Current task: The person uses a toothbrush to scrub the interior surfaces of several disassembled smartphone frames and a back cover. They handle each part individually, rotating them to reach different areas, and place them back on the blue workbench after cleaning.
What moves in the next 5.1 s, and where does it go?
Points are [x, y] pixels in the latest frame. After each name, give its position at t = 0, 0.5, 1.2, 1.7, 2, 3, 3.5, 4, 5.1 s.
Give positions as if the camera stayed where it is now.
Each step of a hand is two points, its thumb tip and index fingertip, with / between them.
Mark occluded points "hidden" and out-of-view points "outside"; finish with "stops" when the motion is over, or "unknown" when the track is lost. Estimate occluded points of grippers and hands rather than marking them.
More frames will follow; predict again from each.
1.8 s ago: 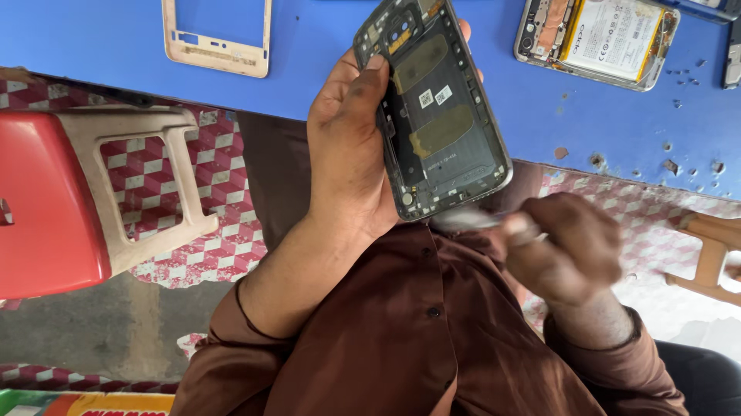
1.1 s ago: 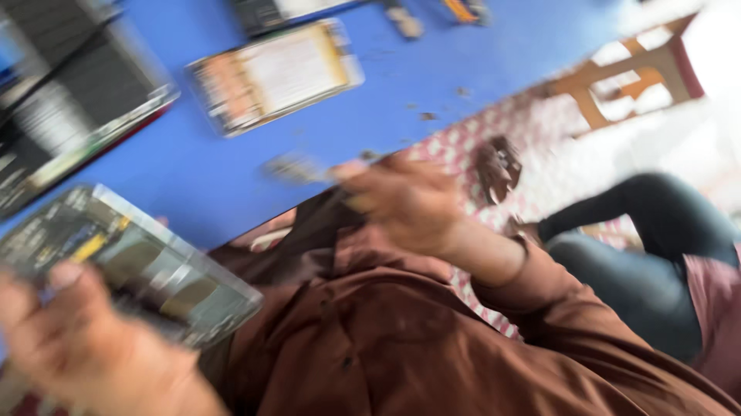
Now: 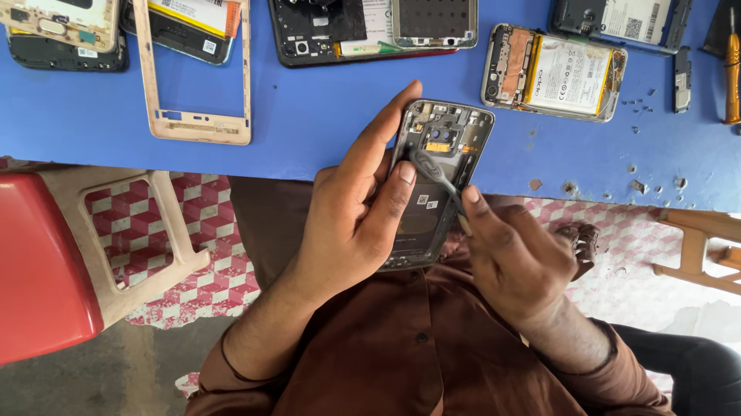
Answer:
black phone back cover: [432, 185] [415, 162] [377, 182] [286, 180] [296, 151] [544, 55] [564, 2] stops
grey and white toothbrush: [465, 208] [455, 213] [429, 193] [533, 175] [678, 113] [707, 25] hidden hidden [652, 85]
left hand: [415, 167]/[404, 94] [365, 155]/[379, 76] [347, 170]/[372, 87] [304, 150]/[265, 99] [291, 127]/[237, 65] [492, 65]/[459, 23] [589, 260]/[606, 212] unknown
right hand: [475, 204]/[480, 183] [472, 221]/[460, 197] [452, 203]/[433, 174] [529, 187]/[546, 163] [656, 131]/[678, 101] [605, 74]/[610, 68] [660, 88]/[641, 81] [592, 91]/[570, 89] [643, 97]/[624, 87]

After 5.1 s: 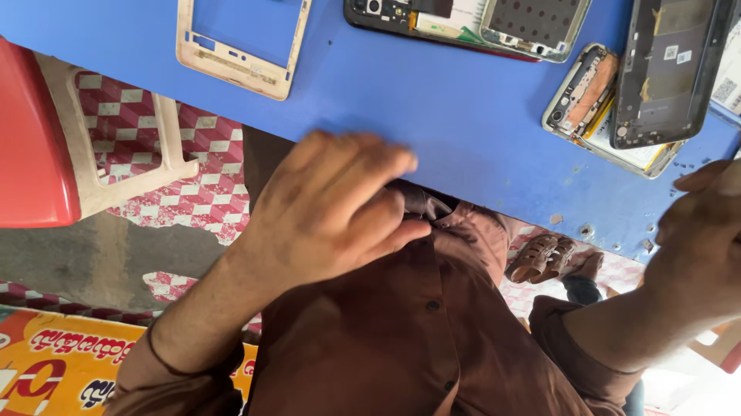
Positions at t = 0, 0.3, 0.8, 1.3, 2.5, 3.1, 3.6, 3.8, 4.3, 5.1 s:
grey and white toothbrush: [734, 179] outside outside outside [555, 226] [449, 233] [448, 221] [447, 231] [457, 241] [454, 234]
silver phone frame with dotted black side: [535, 23] [535, 23] [535, 23] outside [474, 149] [461, 164] [465, 162] [465, 165] [474, 169] [465, 171]
left hand: [424, 225]/[373, 204] [372, 199]/[352, 200] [517, 127]/[537, 106] [597, 73]/[614, 55] [433, 236]/[404, 164] [412, 213]/[396, 145] [417, 218]/[395, 130] [414, 215]/[389, 125] [415, 220]/[393, 129] [418, 222]/[388, 118]
right hand: [721, 190]/[701, 168] [705, 198]/[688, 174] [702, 177]/[641, 140] [695, 178]/[636, 146] [542, 222]/[566, 186] [467, 247]/[453, 222] [468, 243]/[460, 218] [458, 249]/[447, 223] [475, 254]/[459, 233] [468, 239]/[452, 216]

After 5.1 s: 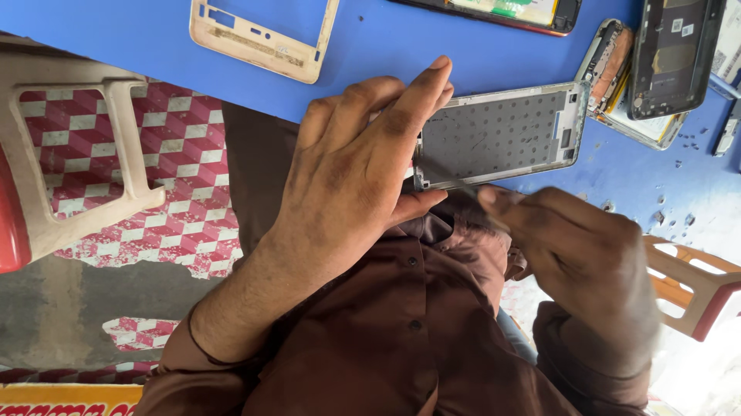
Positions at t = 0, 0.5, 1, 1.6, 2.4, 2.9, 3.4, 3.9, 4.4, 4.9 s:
grey and white toothbrush: [486, 202] [487, 183] [504, 208] [547, 180] [540, 175] [496, 194] [544, 174] [547, 174] [591, 211] [531, 220]
silver phone frame with dotted black side: [496, 135] [501, 134] [507, 129] [518, 136] [516, 126] [519, 119] [527, 126] [507, 137] [498, 136] [496, 132]
left hand: [444, 196]/[437, 70] [445, 196]/[447, 66] [445, 199]/[445, 66] [448, 195]/[461, 69] [444, 186]/[472, 87] [448, 175]/[470, 125] [450, 181]/[467, 127] [453, 193]/[463, 119] [454, 187]/[458, 124] [453, 188]/[458, 128]
right hand: [499, 208]/[485, 182] [505, 208]/[492, 183] [531, 222]/[515, 202] [545, 200]/[540, 169] [545, 197]/[550, 174] [520, 211]/[528, 184] [548, 204]/[565, 181] [554, 197]/[557, 162] [596, 219]/[597, 207] [560, 230]/[559, 205]

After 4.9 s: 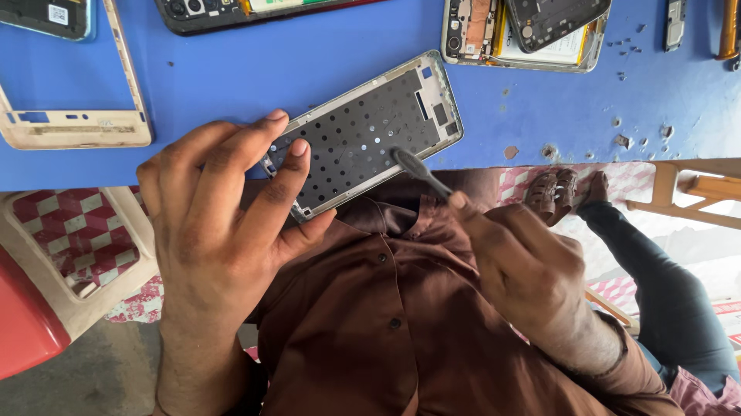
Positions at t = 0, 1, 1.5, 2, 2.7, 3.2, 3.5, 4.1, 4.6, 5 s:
grey and white toothbrush: [459, 206] [360, 206] [363, 221] [396, 239] [558, 177] [388, 203] [357, 242] [373, 273] [417, 254] [411, 223]
silver phone frame with dotted black side: [359, 136] [347, 152] [348, 150] [350, 137] [381, 173] [327, 157] [322, 172] [319, 192] [315, 196] [300, 185]
left hand: [341, 205]/[304, 150] [344, 215]/[234, 136] [340, 215]/[237, 130] [341, 216]/[248, 140] [328, 220]/[292, 179] [255, 207]/[278, 192] [238, 212]/[275, 194] [243, 210]/[272, 219] [235, 210]/[261, 225] [217, 213]/[259, 210]
right hand: [496, 208]/[481, 183] [397, 231]/[354, 207] [394, 233]/[357, 211] [432, 246]/[407, 230] [548, 190]/[561, 168] [414, 210]/[384, 189] [390, 248]/[349, 235] [397, 265]/[353, 264] [423, 253]/[409, 251] [413, 240]/[398, 220]

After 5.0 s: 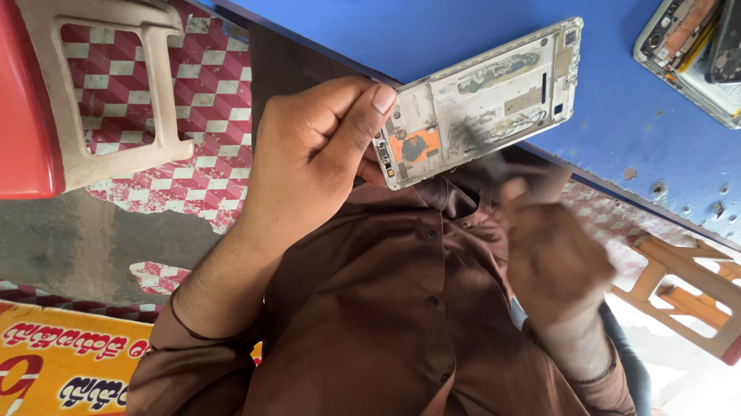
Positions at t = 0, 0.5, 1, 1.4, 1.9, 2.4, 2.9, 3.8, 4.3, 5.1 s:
grey and white toothbrush: [512, 196] [536, 181] [526, 190] [561, 205] [511, 199] [523, 192] [505, 203] [481, 190] [450, 205] [491, 185]
silver phone frame with dotted black side: [477, 104] [480, 88] [474, 98] [474, 113] [475, 99] [462, 101] [473, 112] [496, 121] [491, 120] [478, 119]
left hand: [385, 95]/[400, 117] [380, 95]/[399, 103] [375, 92]/[392, 103] [372, 86]/[389, 105] [374, 87]/[392, 100] [368, 87]/[384, 94] [380, 104]/[381, 111] [404, 118]/[410, 123] [387, 113]/[401, 147] [381, 117]/[400, 136]
right hand: [502, 215]/[504, 189] [527, 198]/[523, 192] [507, 198]/[518, 195] [535, 219]/[555, 206] [502, 208]/[519, 189] [505, 200]/[510, 200] [531, 208]/[527, 201] [483, 198]/[477, 179] [476, 215]/[453, 197] [487, 203]/[485, 187]

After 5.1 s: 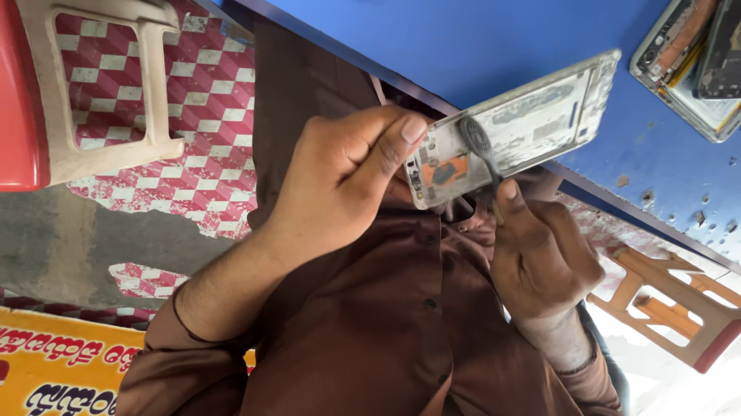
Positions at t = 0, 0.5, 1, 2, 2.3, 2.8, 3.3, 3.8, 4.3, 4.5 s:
grey and white toothbrush: [506, 194] [481, 204] [543, 170] [527, 174] [552, 163] [571, 167] [575, 157] [564, 193] [485, 214] [505, 192]
silver phone frame with dotted black side: [509, 129] [536, 120] [532, 112] [488, 147] [463, 145] [461, 130] [458, 127] [471, 118] [492, 102] [504, 86]
left hand: [416, 123]/[428, 142] [434, 127]/[438, 128] [443, 144]/[448, 141] [409, 143]/[409, 140] [408, 126]/[409, 124] [411, 105]/[404, 103] [408, 100]/[403, 95] [412, 100]/[409, 99] [417, 109]/[424, 101] [425, 116]/[435, 106]
right hand: [500, 211]/[501, 196] [500, 202]/[502, 194] [523, 189]/[531, 181] [529, 194]/[537, 169] [558, 191]/[570, 156] [572, 205]/[582, 172] [575, 196]/[586, 160] [557, 221]/[569, 198] [508, 226]/[502, 211] [498, 211]/[499, 191]

